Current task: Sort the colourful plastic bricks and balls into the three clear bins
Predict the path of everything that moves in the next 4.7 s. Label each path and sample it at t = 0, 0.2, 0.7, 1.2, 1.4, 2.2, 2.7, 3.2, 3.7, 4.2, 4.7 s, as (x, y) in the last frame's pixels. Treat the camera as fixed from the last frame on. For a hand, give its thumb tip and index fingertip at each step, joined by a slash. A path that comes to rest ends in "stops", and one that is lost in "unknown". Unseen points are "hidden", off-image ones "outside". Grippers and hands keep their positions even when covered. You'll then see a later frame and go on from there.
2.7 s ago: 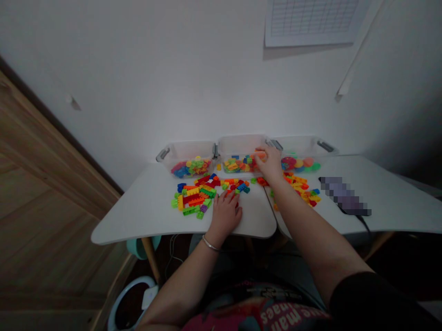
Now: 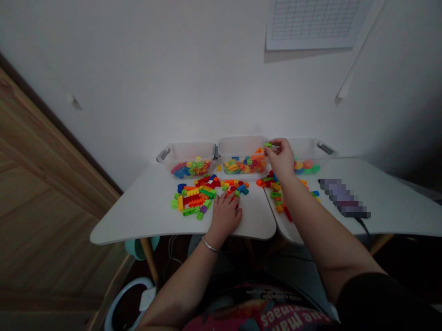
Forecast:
small teal brick: (246, 191) (246, 191) (246, 191) (246, 191) (246, 191) (250, 195) (256, 182) (258, 143) hidden hidden hidden
right hand: (264, 148)/(268, 143) (261, 143)/(262, 140) (255, 150)/(253, 144) (253, 169)/(250, 165) (247, 188)/(244, 183) (251, 198)/(248, 196) (255, 184)/(258, 181) (258, 147)/(260, 145) (257, 151)/(255, 151) (264, 184)/(272, 175) (263, 188)/(265, 182)

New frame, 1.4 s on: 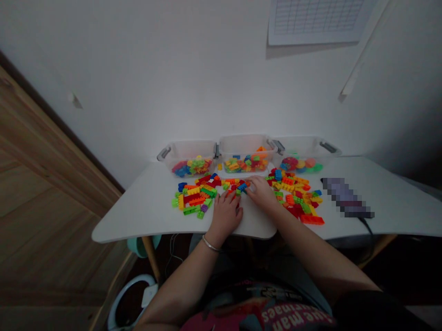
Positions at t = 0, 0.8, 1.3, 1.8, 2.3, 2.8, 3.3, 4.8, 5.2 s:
small teal brick: (247, 190) (251, 194) (257, 181) (259, 141) hidden hidden hidden hidden hidden
chunky blue brick: (278, 175) (278, 175) (278, 175) (278, 175) (278, 175) (278, 175) (276, 176) (255, 173) (257, 143)
right hand: (248, 187)/(245, 181) (252, 197)/(249, 194) (256, 183)/(259, 179) (259, 145)/(262, 143) (259, 150)/(257, 149) (266, 183)/(273, 174) (264, 187)/(267, 180) (249, 177)/(254, 170) (254, 149)/(260, 141)

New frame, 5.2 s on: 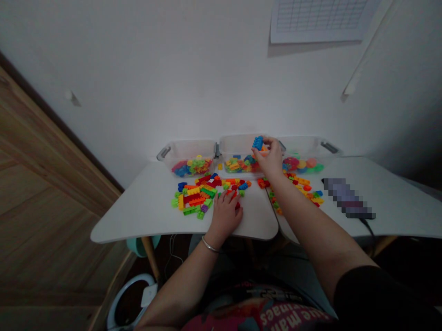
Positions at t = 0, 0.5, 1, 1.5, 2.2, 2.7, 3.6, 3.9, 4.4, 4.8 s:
blue brick piece: (244, 187) (244, 187) (244, 187) (243, 187) (246, 190) (252, 175) (253, 153) hidden hidden hidden
right hand: (254, 149)/(261, 141) (249, 149)/(252, 147) (260, 163)/(257, 158) (249, 194)/(241, 183) (249, 193)/(246, 189) (255, 180)/(254, 174) (256, 149)/(258, 148) (257, 151)/(258, 147) (251, 188)/(249, 181) (252, 190)/(250, 187)

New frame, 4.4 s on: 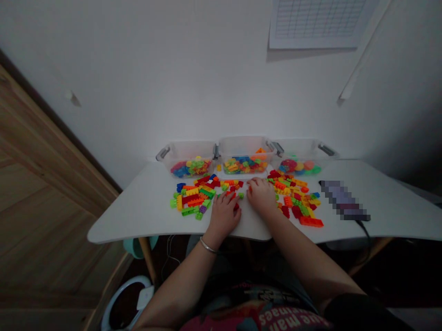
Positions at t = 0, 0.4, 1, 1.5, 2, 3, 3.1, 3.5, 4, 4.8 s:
small orange brick: (250, 188) (250, 192) (249, 191) (273, 148) (262, 145) hidden hidden hidden hidden hidden
left hand: (238, 209)/(239, 197) (238, 209)/(239, 197) (239, 209)/(239, 197) (238, 209)/(239, 197) (238, 209)/(239, 198) (238, 209)/(239, 196) (238, 208)/(239, 196) (238, 209)/(238, 195) (236, 208)/(230, 190) (235, 207)/(231, 200)
right hand: (249, 189)/(248, 182) (251, 192)/(249, 188) (248, 194)/(246, 188) (271, 151)/(276, 149) (261, 148)/(263, 148) (244, 192)/(240, 187) (243, 198)/(238, 191) (245, 197)/(243, 192) (247, 196)/(245, 191) (248, 194)/(245, 189)

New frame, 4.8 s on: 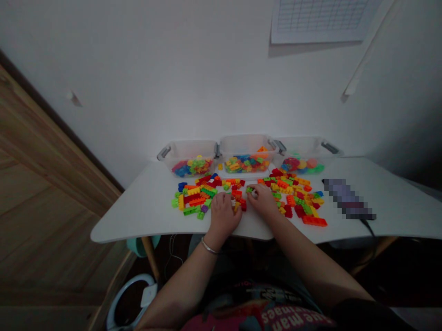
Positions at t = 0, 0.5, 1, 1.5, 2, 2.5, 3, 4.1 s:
small lime green brick: (249, 190) (250, 190) (253, 183) (265, 142) hidden hidden hidden hidden
small orange brick: (238, 195) (238, 195) (238, 195) (238, 195) (238, 195) (238, 195) (243, 195) (248, 189)
left hand: (237, 206)/(233, 200) (238, 206)/(239, 203) (242, 208)/(241, 195) (244, 212)/(241, 196) (243, 210)/(241, 196) stops
right hand: (249, 193)/(247, 188) (249, 193)/(246, 188) (252, 186)/(252, 181) (263, 145)/(265, 142) (260, 147)/(260, 143) (259, 155)/(255, 150) (248, 199)/(242, 192) (251, 192)/(250, 188)

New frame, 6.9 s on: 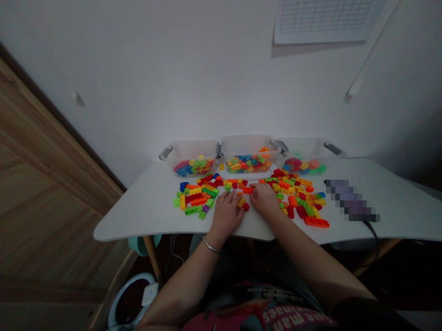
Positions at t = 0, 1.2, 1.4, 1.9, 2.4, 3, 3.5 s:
long orange brick: (247, 190) (251, 145) (249, 160) hidden hidden hidden hidden
yellow brick: (242, 202) (242, 202) (242, 202) (242, 202) (242, 202) (241, 199) (228, 149)
right hand: (253, 193)/(250, 186) (253, 148)/(255, 146) (253, 148)/(255, 146) (248, 177)/(244, 173) (249, 189)/(242, 181) stops

